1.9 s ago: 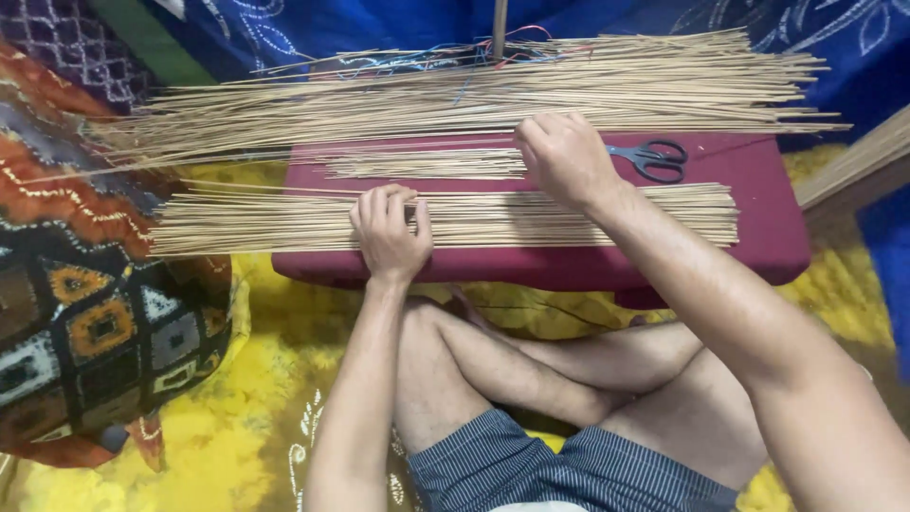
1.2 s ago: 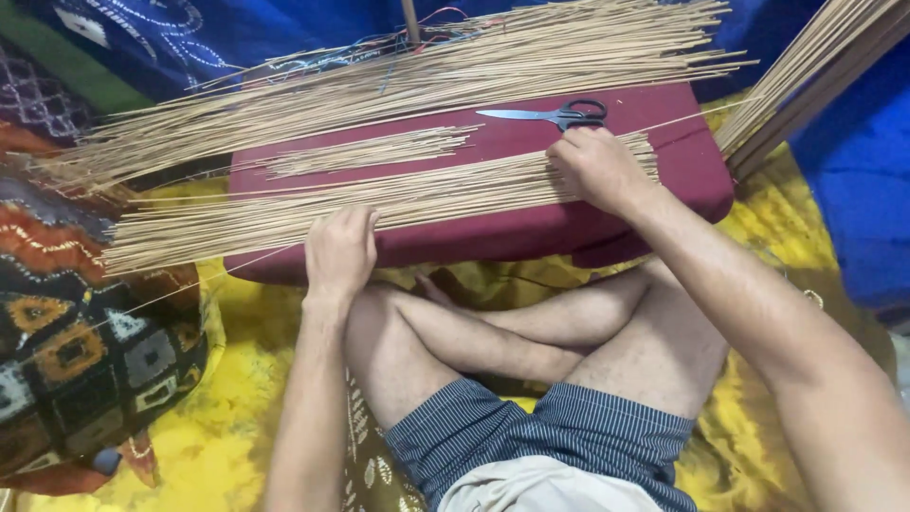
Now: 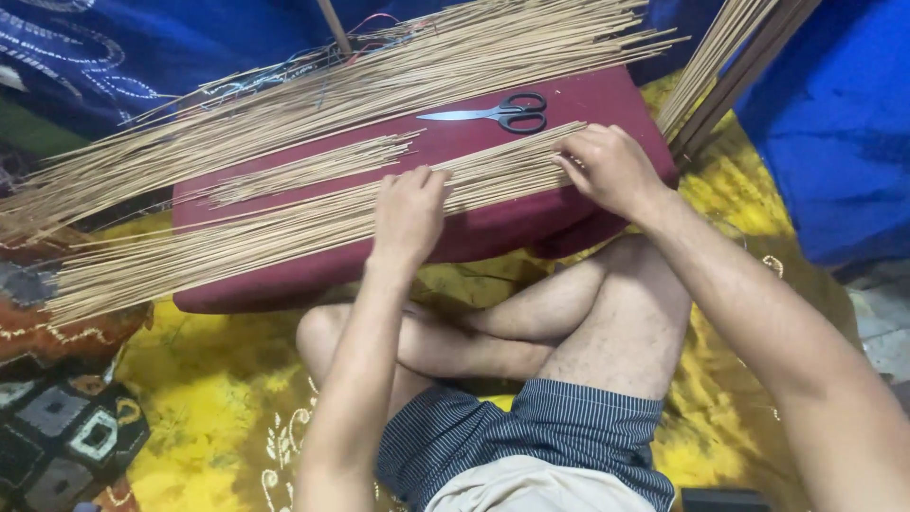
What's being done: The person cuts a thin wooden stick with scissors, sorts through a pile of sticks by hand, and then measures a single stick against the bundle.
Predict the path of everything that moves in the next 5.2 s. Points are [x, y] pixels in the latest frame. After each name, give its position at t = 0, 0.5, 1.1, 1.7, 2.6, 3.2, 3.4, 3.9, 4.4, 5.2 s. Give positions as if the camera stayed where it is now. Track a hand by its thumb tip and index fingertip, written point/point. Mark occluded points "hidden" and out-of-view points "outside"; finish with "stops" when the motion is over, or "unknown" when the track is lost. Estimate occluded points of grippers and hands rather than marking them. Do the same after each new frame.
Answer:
long thin wooden stick: [327, 216] [329, 210] [332, 207] [324, 229] [330, 240] [322, 254] [353, 239] [388, 239] [468, 232] [588, 267]
left hand: [450, 187]/[451, 175] [487, 166]/[490, 164] [484, 166]/[477, 165] [462, 197]/[462, 206] [458, 207]/[457, 219] [474, 223]/[471, 224] [413, 224]/[412, 225] [434, 232]/[428, 236] [430, 238]/[426, 242] [433, 246]/[432, 252]
right hand: [561, 161]/[560, 153] [588, 152]/[587, 150] [595, 144]/[593, 137] [570, 170]/[590, 146] [571, 179]/[580, 164] [516, 214]/[514, 217] [563, 196]/[555, 190] [503, 225]/[497, 225] [478, 243]/[470, 238] [458, 252]/[455, 248]

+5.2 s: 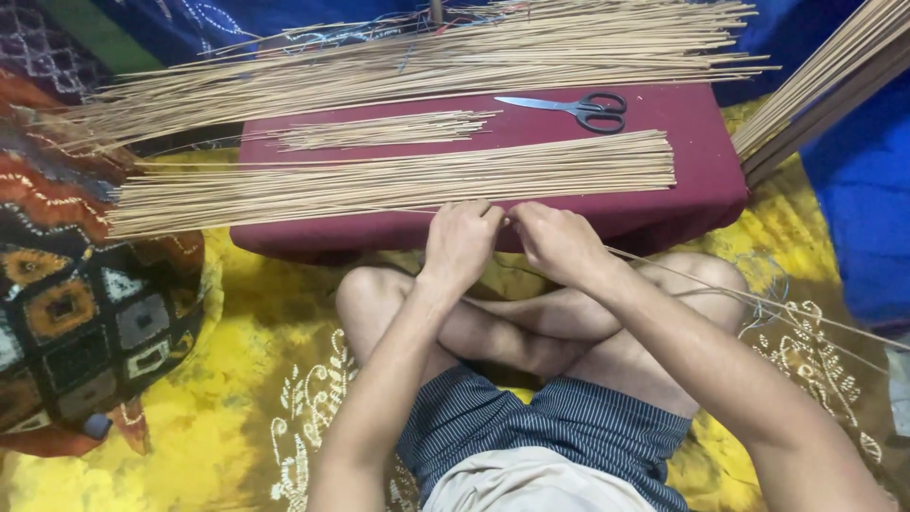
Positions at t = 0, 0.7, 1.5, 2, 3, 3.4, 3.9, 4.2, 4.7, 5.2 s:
black-handled scissors: [574, 108] [574, 108] [574, 108] [574, 108] [531, 124] [503, 142] [503, 144] [506, 137] [504, 140] [495, 144]
long thin wooden stick: [654, 265] [566, 221] [525, 196] [477, 178] [490, 179] [492, 186] stops
left hand: [498, 218]/[495, 224] [437, 190]/[433, 188] [461, 160]/[474, 145] [448, 159]/[462, 146] [472, 158]/[483, 149] [470, 157]/[485, 155] [472, 156]/[486, 157] [468, 157]/[482, 153] [472, 159]/[486, 157] [475, 165]/[486, 155]
right hand: [522, 229]/[518, 224] [567, 226]/[560, 222] [569, 213]/[558, 219] [568, 155]/[567, 147] [541, 164]/[593, 142] [525, 172]/[572, 143] [522, 179]/[571, 140] [518, 170]/[568, 152] [520, 176]/[579, 135] [529, 147]/[556, 139]

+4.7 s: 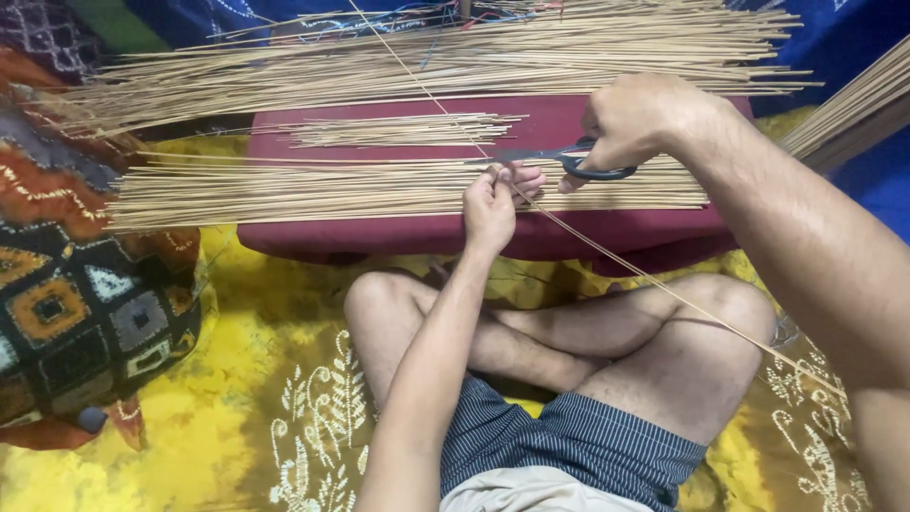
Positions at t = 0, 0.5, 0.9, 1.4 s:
right hand: [565, 193]/[630, 154] [576, 163]/[604, 156] [586, 156]/[604, 152] [566, 163]/[599, 146]

